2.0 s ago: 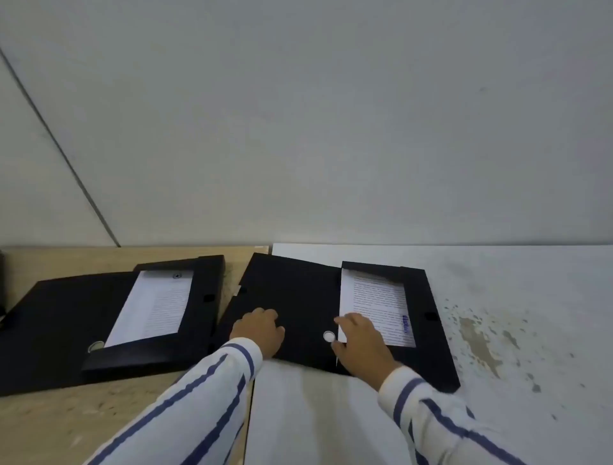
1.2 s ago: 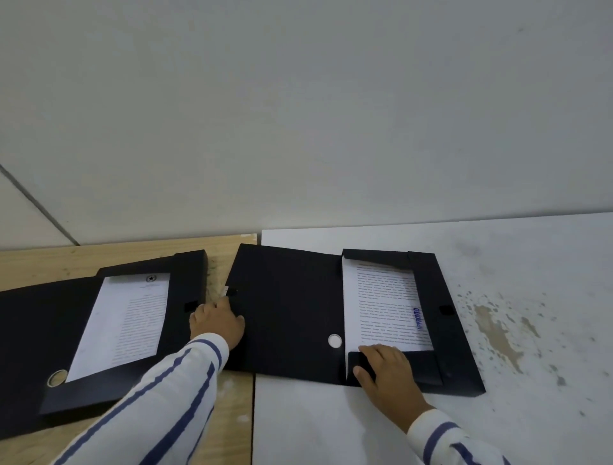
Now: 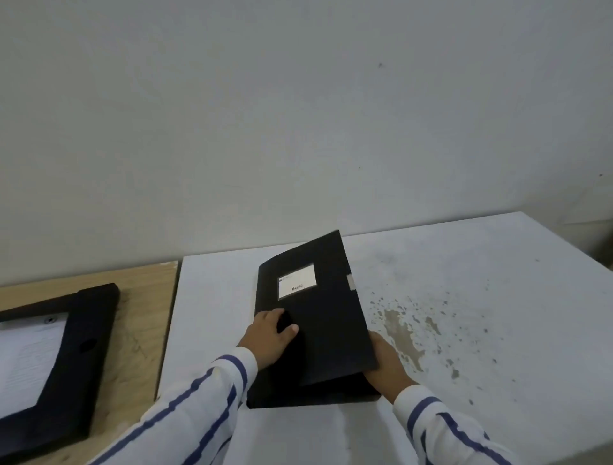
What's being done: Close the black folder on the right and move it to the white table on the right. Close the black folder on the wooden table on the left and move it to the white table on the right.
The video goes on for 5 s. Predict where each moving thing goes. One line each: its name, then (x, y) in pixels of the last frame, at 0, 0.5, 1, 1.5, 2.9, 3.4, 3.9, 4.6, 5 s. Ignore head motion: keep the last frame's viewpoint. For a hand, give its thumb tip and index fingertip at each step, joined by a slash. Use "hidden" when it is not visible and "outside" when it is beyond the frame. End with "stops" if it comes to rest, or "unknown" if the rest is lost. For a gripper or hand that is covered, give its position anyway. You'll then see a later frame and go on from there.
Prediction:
black box folder with white label: (311, 324) (317, 332) (313, 333) (324, 326) (462, 253) (463, 254) (463, 254) hidden hidden
left hand: (297, 324)/(283, 308) (302, 346)/(283, 320) (286, 353)/(260, 330) (293, 341)/(274, 328) (451, 265)/(426, 259) (437, 275)/(413, 268) (364, 334)/(345, 320) outside outside
right hand: (353, 344)/(348, 345) (355, 341)/(360, 323) (349, 347)/(365, 323) (365, 341)/(366, 325) (497, 256)/(491, 249) (465, 271)/(456, 257) (384, 326)/(369, 306) outside outside

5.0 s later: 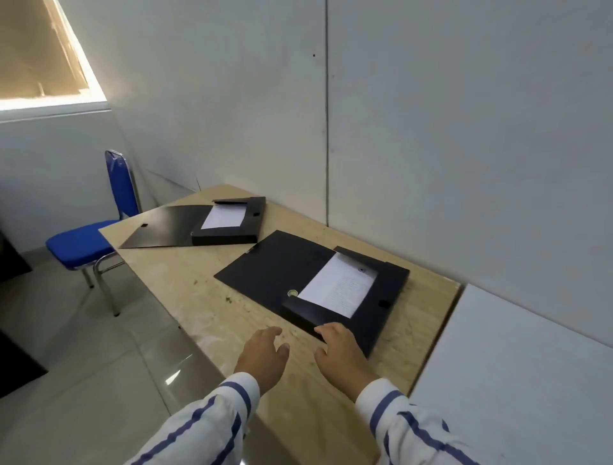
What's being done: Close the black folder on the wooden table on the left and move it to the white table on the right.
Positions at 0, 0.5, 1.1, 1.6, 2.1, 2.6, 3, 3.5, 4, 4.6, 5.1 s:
black box folder with white label: (321, 286) (321, 286) (322, 295) (318, 286) (330, 286) (348, 295) (347, 299) (345, 298) (347, 297) (398, 317) (611, 402)
left hand: (286, 340)/(280, 325) (253, 286)/(248, 281) (229, 273)/(223, 270) (225, 240)/(228, 245) (280, 214)/(290, 228) (327, 271)/(323, 267) (328, 294)/(322, 272) (323, 295)/(314, 272) (317, 299)/(308, 295) (362, 317)/(354, 309) (547, 394)/(519, 378)
right hand: (316, 342)/(313, 324) (292, 307)/(297, 291) (280, 304)/(288, 291) (278, 304)/(287, 290) (315, 294)/(325, 284) (385, 284)/(369, 289) (370, 308)/(381, 301) (366, 316)/(382, 305) (363, 335)/(378, 324) (426, 376)/(435, 359) outside

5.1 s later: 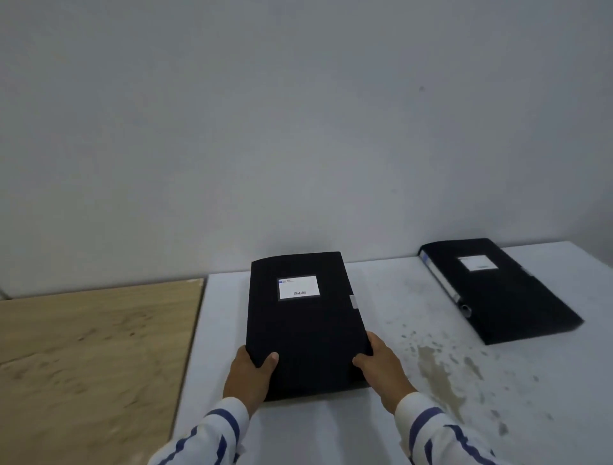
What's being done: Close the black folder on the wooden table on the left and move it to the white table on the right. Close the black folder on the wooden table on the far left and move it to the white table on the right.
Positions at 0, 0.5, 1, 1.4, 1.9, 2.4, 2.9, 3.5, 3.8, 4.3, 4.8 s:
black box folder with white label: (306, 324) (414, 294) (421, 291) (422, 291) (427, 292) (418, 304) hidden hidden hidden hidden hidden
left hand: (274, 350)/(259, 347) (380, 324)/(359, 323) (391, 324)/(359, 317) (392, 324)/(360, 315) (392, 323)/(362, 308) (309, 354)/(290, 332) outside outside outside outside outside
right hand: (357, 357)/(351, 337) (450, 329)/(440, 312) (452, 325)/(452, 306) (453, 320)/(453, 302) (434, 322)/(434, 306) (331, 350)/(330, 327) outside outside outside outside outside

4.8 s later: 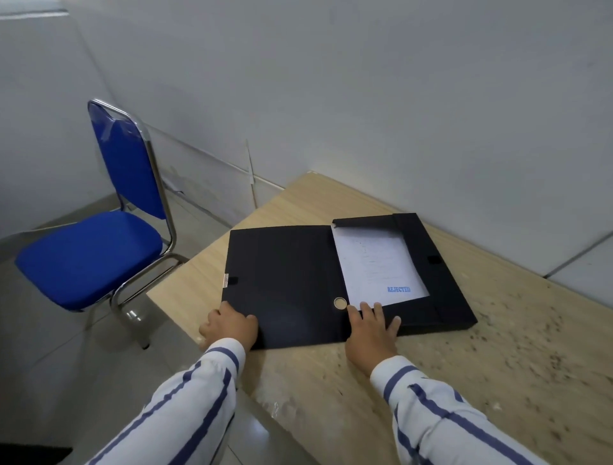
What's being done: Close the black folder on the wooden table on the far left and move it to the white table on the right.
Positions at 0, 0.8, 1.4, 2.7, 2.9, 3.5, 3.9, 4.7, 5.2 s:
black box folder with white label: (354, 280) (364, 272) (399, 257) (399, 276) (403, 280) (433, 306) (513, 399) outside outside
left hand: (246, 317)/(228, 312) (257, 259)/(254, 265) (413, 262)/(391, 254) (398, 295)/(362, 287) (398, 298)/(365, 290) (418, 336)/(384, 318) (506, 461)/(456, 415) outside outside
right hand: (355, 333)/(351, 301) (358, 330)/(357, 302) (446, 289)/(439, 286) (448, 295)/(466, 290) (454, 304)/(460, 301) (510, 350)/(507, 334) outside outside unknown

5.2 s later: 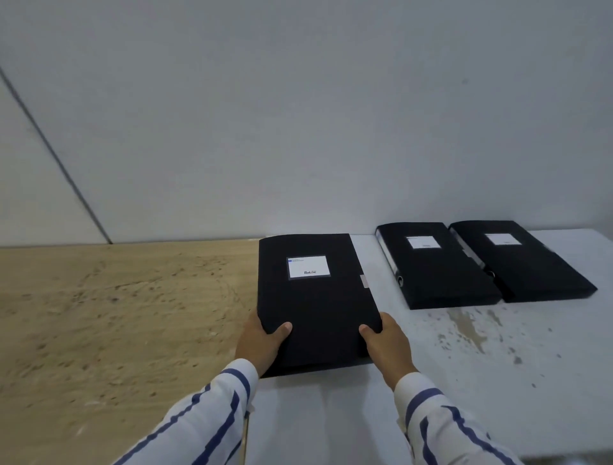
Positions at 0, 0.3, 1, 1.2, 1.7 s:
black box folder with white label: (316, 301) (334, 290) (344, 269) stops
left hand: (290, 322)/(271, 311) (313, 303)/(295, 297) (327, 282)/(305, 277) (327, 282)/(301, 273) (328, 278)/(301, 271)
right hand: (363, 323)/(367, 318) (376, 308)/(380, 305) (377, 290)/(386, 285) (377, 288)/(387, 284) (377, 285)/(389, 278)

